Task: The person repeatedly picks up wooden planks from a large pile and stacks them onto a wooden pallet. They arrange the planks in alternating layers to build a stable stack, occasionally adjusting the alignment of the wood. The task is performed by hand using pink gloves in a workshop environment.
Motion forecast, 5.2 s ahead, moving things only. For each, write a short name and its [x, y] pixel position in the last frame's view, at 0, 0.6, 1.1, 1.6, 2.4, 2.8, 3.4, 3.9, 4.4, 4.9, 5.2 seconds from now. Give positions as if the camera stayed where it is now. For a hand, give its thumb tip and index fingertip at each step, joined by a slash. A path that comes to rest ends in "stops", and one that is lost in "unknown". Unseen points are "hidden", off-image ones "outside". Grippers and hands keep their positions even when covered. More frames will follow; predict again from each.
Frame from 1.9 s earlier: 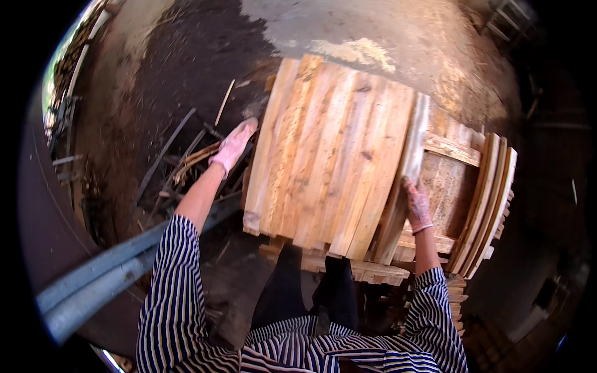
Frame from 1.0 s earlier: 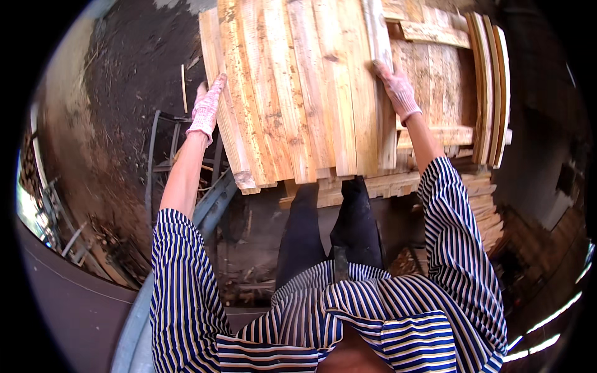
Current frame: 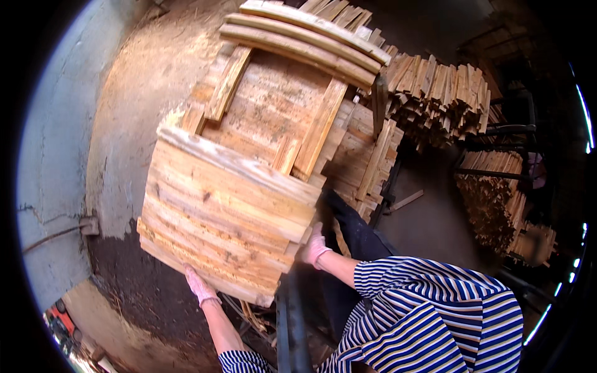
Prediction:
light brown wooden plank: [298, 54] [298, 54] [280, 63] [267, 102] [266, 107] [258, 109] [256, 117] [243, 138] [244, 133] [254, 129] [253, 129]
pale wooden plank: [304, 40] [309, 25] [293, 37] [296, 29] [276, 86] [272, 90] [261, 94] [255, 103] stops
yellowish wooden plank: [315, 26] [315, 26] [315, 26] [315, 26] [315, 26] [309, 19] [269, 75] [261, 88] stops
left hand: [184, 265]/[190, 263] [229, 131]/[216, 127] [276, 59]/[283, 64] [255, 98]/[259, 99] [257, 96]/[258, 101] [253, 98]/[253, 104] [248, 103]/[230, 127] [214, 175]/[188, 186] [255, 133]/[233, 157] [263, 131]/[242, 142] [260, 127]/[252, 144]
right hand: [324, 227]/[301, 235] [313, 65]/[322, 48] [300, 65]/[294, 48] [310, 48]/[294, 35] [294, 47]/[283, 27] [312, 31]/[301, 14] [271, 85]/[267, 84] [261, 100]/[255, 94] stops

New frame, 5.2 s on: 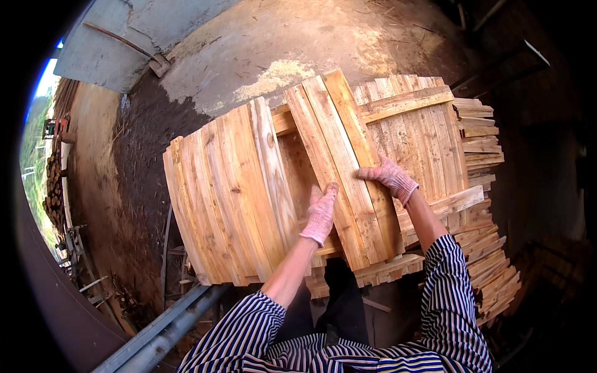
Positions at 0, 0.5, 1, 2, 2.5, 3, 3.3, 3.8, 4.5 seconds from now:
light brown wooden plank: [326, 177] [307, 185] [301, 188] stops
pale wooden plank: [347, 170] [327, 176] [327, 183] [319, 185] stops
yellowish wooden plank: [367, 159] [349, 167] [351, 174] [346, 177] [333, 170] [337, 179] stops
left hand: [333, 185]/[315, 183] [325, 196]/[296, 179] [185, 221]/[196, 227] [272, 188]/[248, 160] [315, 188]/[309, 157] [315, 187]/[310, 158] [326, 171]/[320, 141] [327, 126]/[315, 107] [335, 117]/[328, 111]
right hand: [357, 175]/[359, 159] [337, 182]/[342, 163] [336, 179]/[341, 165] [334, 174]/[347, 167] [330, 176]/[358, 157] [363, 266]/[373, 247] [387, 248]/[408, 248] [391, 121]/[380, 102] [399, 126]/[389, 105]

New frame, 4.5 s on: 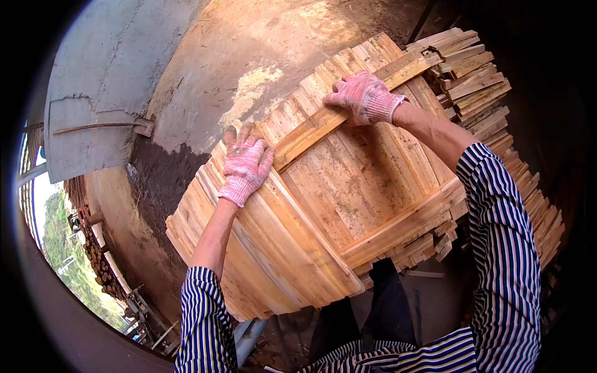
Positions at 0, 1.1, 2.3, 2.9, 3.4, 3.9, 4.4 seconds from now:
wooden spacer slat: hidden [444, 240] [468, 238] [510, 226] [308, 240] [202, 206] [200, 182]
wooden spacer slat: hidden [454, 248] [466, 258] [514, 281] [275, 312] [222, 341] [209, 332]
left hand: [277, 150]/[269, 143] [270, 142]/[266, 126] [392, 230]/[372, 193] [484, 195]/[488, 176] [268, 255]/[280, 233] [226, 317]/[233, 293] [222, 315]/[226, 294]
right hand: [353, 123]/[332, 102] [444, 251]/[425, 247] [474, 237]/[462, 229] [507, 316]/[506, 261] [353, 310]/[346, 261] [210, 219]/[187, 215] [256, 309]/[233, 292]

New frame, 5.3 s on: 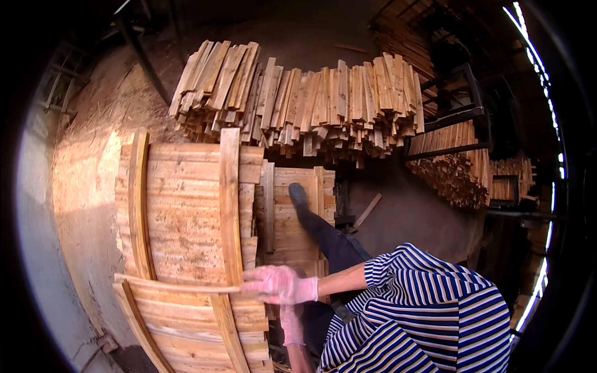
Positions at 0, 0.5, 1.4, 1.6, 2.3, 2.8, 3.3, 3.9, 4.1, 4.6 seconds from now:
bundle of wooden planks: [392, 89] [392, 89] [392, 89] [399, 97] [390, 93] [384, 98] [362, 121] [368, 140] [359, 162] [328, 132]
left hand: [282, 301]/[284, 295] [268, 219]/[270, 221] [353, 113]/[352, 119] [387, 109]/[385, 117] [393, 113]/[392, 118] [388, 115]/[382, 116] [369, 131]/[366, 137] [380, 122]/[374, 128] [377, 144]/[360, 145] [342, 113]/[328, 111]
right hand: [258, 301]/[242, 288] [359, 164]/[362, 164] [412, 111]/[418, 121] [411, 99]/[420, 106] [400, 108]/[406, 117] [392, 112]/[394, 120] [382, 124]/[374, 130] [394, 133]/[381, 135] [388, 142]/[373, 148] [368, 131]/[357, 121]

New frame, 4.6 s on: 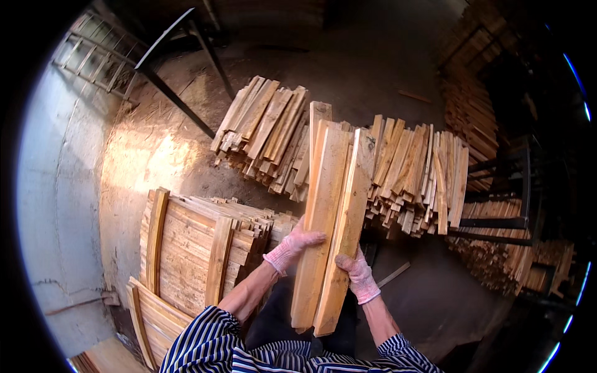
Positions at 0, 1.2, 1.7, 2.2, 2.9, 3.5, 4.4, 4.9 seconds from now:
bundle of wooden planks: [331, 224] [112, 271] [155, 327] [178, 332] [178, 333] [176, 336] [155, 310] [170, 318]
tan wooden planks: hidden hidden [178, 256] [172, 250] [181, 245] [171, 301] [167, 295] [165, 292]
left hand: [318, 236]/[316, 220] [149, 286]/[137, 273] [144, 332]/[149, 318] [162, 335]/[168, 327] [164, 337]/[169, 326] [162, 338]/[167, 328] [155, 309]/[165, 298] [150, 312]/[161, 304]
right hand: [336, 264]/[340, 240] [138, 287]/[129, 263] [172, 262]/[175, 250] [179, 265]/[174, 243] [184, 256]/[176, 230] [174, 302]/[168, 285] [169, 329]/[155, 300] [175, 306]/[171, 281]

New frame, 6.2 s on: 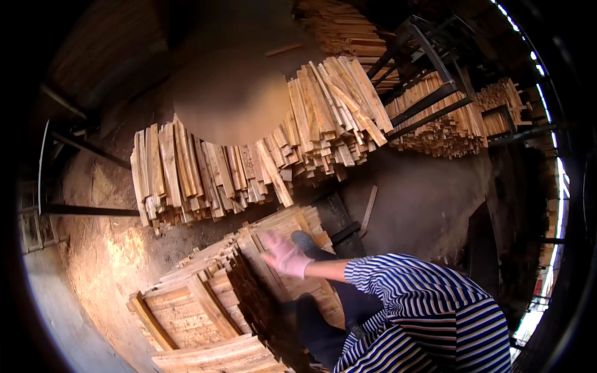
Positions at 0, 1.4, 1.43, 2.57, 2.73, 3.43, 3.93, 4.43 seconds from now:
bundle of wooden planks: [312, 112] [312, 112] [312, 112] [317, 117] [315, 119] [315, 130] [284, 182] [96, 356]
left hand: [227, 351]/[198, 349] [278, 207]/[267, 207] [281, 200]/[270, 201] [319, 124]/[304, 126] [315, 138]/[303, 144] [321, 163]/[316, 163] [325, 235]/[296, 226] [194, 328]/[172, 319]
right hand: [263, 257]/[262, 236] [323, 131]/[338, 124] [322, 128]/[339, 120] [322, 121]/[333, 118] [319, 138]/[331, 131] [323, 163]/[318, 170] [316, 215]/[308, 211] [197, 316]/[160, 272]

